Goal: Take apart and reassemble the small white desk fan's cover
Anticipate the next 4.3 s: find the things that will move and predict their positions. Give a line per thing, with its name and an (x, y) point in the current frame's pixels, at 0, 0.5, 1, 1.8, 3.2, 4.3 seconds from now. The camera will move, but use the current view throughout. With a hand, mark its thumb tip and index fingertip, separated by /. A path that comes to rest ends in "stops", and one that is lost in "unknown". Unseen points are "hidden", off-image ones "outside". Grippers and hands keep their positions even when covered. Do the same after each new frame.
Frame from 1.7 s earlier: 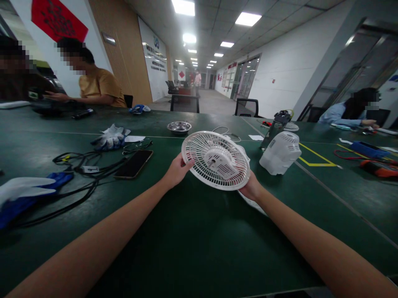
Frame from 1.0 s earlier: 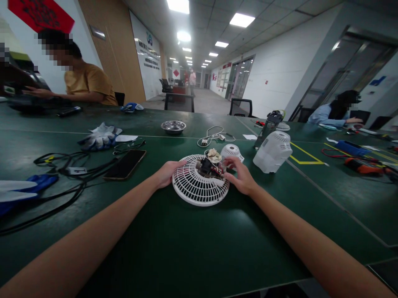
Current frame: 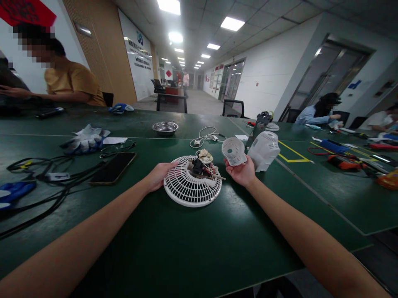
white round fan grille with motor: (193, 180) (193, 180) (193, 179) (192, 197) (191, 194) (192, 188)
small white vented motor cover: (234, 151) (232, 152) (222, 148) (204, 171) stops
left hand: (178, 164)/(182, 165) (178, 164)/(181, 165) (178, 162)/(177, 155) (193, 185)/(196, 170) unknown
right hand: (243, 153)/(231, 154) (242, 153)/(231, 154) (229, 156)/(235, 147) (213, 185)/(211, 156) (207, 185)/(212, 152) (212, 191)/(208, 161)

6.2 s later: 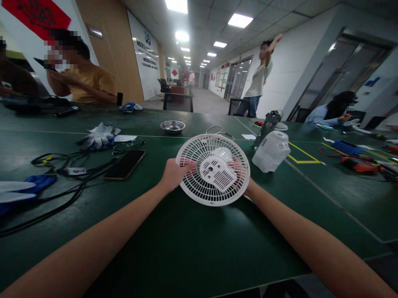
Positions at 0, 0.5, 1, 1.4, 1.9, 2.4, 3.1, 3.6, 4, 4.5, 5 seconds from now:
white round fan grille with motor: (213, 170) (206, 168) (204, 167) (205, 168) (205, 167) (205, 168) (205, 167) (205, 168) (207, 167) (205, 163) (206, 174)
small white vented motor cover: (225, 160) (245, 157) (246, 159) (246, 159) hidden hidden (281, 134) (246, 142) (236, 157) stops
large white plastic fan housing: (271, 151) (271, 151) (272, 148) (267, 146) (260, 143) (265, 146) (272, 151) stops
left hand: (195, 164)/(194, 163) (192, 164)/(191, 163) (190, 164)/(189, 163) (190, 164)/(190, 163) (191, 164)/(190, 163) (190, 164)/(190, 163) (190, 164)/(189, 163) (190, 164)/(190, 163) (189, 162)/(188, 163) (184, 157)/(183, 158) (176, 154)/(185, 160)
right hand: (229, 162)/(226, 154) (243, 163)/(247, 151) (262, 157)/(284, 150) unknown

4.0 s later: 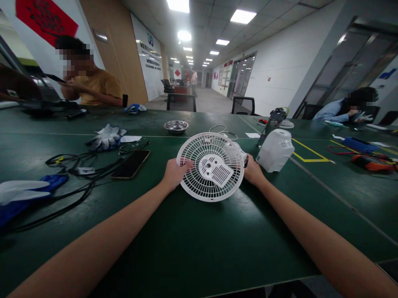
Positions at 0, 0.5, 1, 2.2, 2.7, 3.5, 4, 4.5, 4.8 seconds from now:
white round fan grille with motor: (210, 166) (208, 162) (210, 174) (202, 183) (208, 189) (203, 201) (203, 201) (203, 199) (207, 185)
small white vented motor cover: (239, 156) (237, 154) (237, 154) (235, 154) (218, 166) (214, 173) (212, 173) (214, 172) (213, 169)
left hand: (192, 162)/(192, 162) (188, 156)/(187, 158) (180, 154)/(188, 159) (189, 160)/(189, 166) (203, 163)/(207, 154) (206, 183)/(209, 168) (208, 188)/(212, 168) (209, 186)/(210, 168) (206, 179)/(208, 152)
right hand: (235, 163)/(244, 153) (229, 163)/(218, 166) (230, 169)/(232, 156) (246, 153)/(235, 155) (225, 179)/(231, 153) (225, 182)/(223, 157) (221, 187)/(222, 157) (219, 187)/(221, 157) (225, 183)/(226, 152)

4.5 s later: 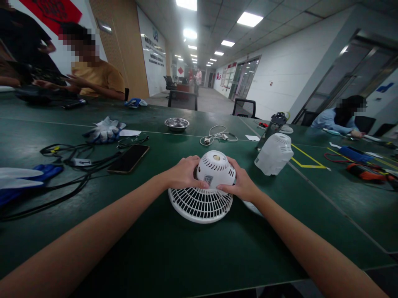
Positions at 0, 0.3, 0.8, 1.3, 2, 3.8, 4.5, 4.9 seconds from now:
white round fan grille with motor: (200, 197) (206, 184) (208, 188) (208, 186) (206, 179) (216, 169) (208, 164) (207, 164)
small white vented motor cover: (215, 171) (215, 168) (213, 168) (213, 168) (218, 161) (244, 152) (250, 160) (250, 160)
left hand: (208, 185)/(209, 167) (205, 177)/(208, 150) (209, 190)/(207, 145) (208, 190)/(211, 154) (190, 155)/(190, 156) (199, 165)/(198, 165) (194, 164)/(192, 163) (194, 164)/(192, 164)
right hand: (218, 187)/(221, 156) (224, 183)/(227, 152) (221, 190)/(223, 155) (221, 190)/(220, 159) (222, 178)/(231, 148) (240, 160)/(249, 148) (272, 155)/(294, 146) (263, 159)/(280, 157)

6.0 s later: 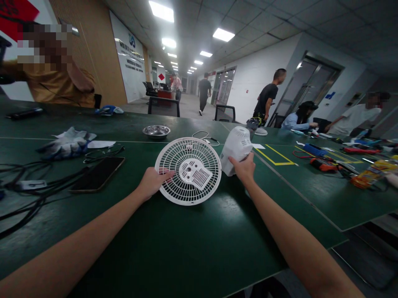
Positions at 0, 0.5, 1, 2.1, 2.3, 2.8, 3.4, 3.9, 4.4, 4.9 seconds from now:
white round fan grille with motor: (188, 171) (188, 171) (188, 171) (189, 169) (189, 169) (185, 182) (181, 189) (182, 189) (182, 191) (180, 193)
small white vented motor cover: (239, 156) (250, 149) (263, 140) (215, 158) (215, 158) (215, 158) (214, 160) (211, 161) (192, 163) (187, 170)
large white plastic fan housing: (236, 150) (254, 150) (253, 153) (248, 155) stops
left hand: (174, 173)/(173, 172) (174, 173)/(173, 173) (174, 173)/(173, 172) (173, 170)/(172, 172) (172, 168)/(169, 167) (164, 164)/(171, 169) (168, 167)/(172, 168) (167, 167)/(171, 168) (167, 165)/(168, 164) (181, 172)/(186, 159)
right hand: (229, 157)/(243, 155) (249, 155)/(264, 152) (254, 151)/(271, 145) (213, 164)/(206, 169) (209, 169)/(200, 170) (204, 179)/(209, 166) (217, 166)/(223, 151) (222, 158)/(216, 159) (202, 177)/(210, 156) (197, 185)/(202, 161)

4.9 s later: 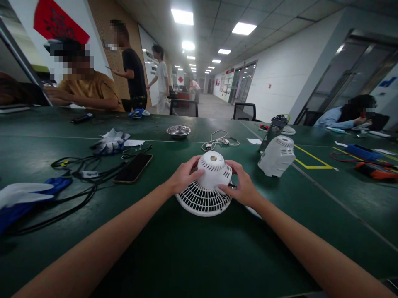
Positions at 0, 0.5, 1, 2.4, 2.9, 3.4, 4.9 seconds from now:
white round fan grille with motor: (204, 191) (202, 199) (202, 200) (208, 195) (208, 195) (209, 188) (218, 174)
small white vented motor cover: (214, 170) (214, 173) (214, 174) (214, 176) (214, 177) (220, 170) (235, 164)
left hand: (205, 171)/(209, 159) (208, 187)/(208, 169) (208, 188)/(209, 168) (209, 196)/(209, 152) (211, 197)/(211, 157) (196, 164)/(195, 154) (200, 171)/(199, 169)
right hand: (221, 185)/(225, 161) (223, 185)/(224, 160) (219, 188)/(222, 160) (222, 195)/(223, 160) (224, 195)/(222, 163) (226, 180)/(230, 154) (237, 166)/(242, 155)

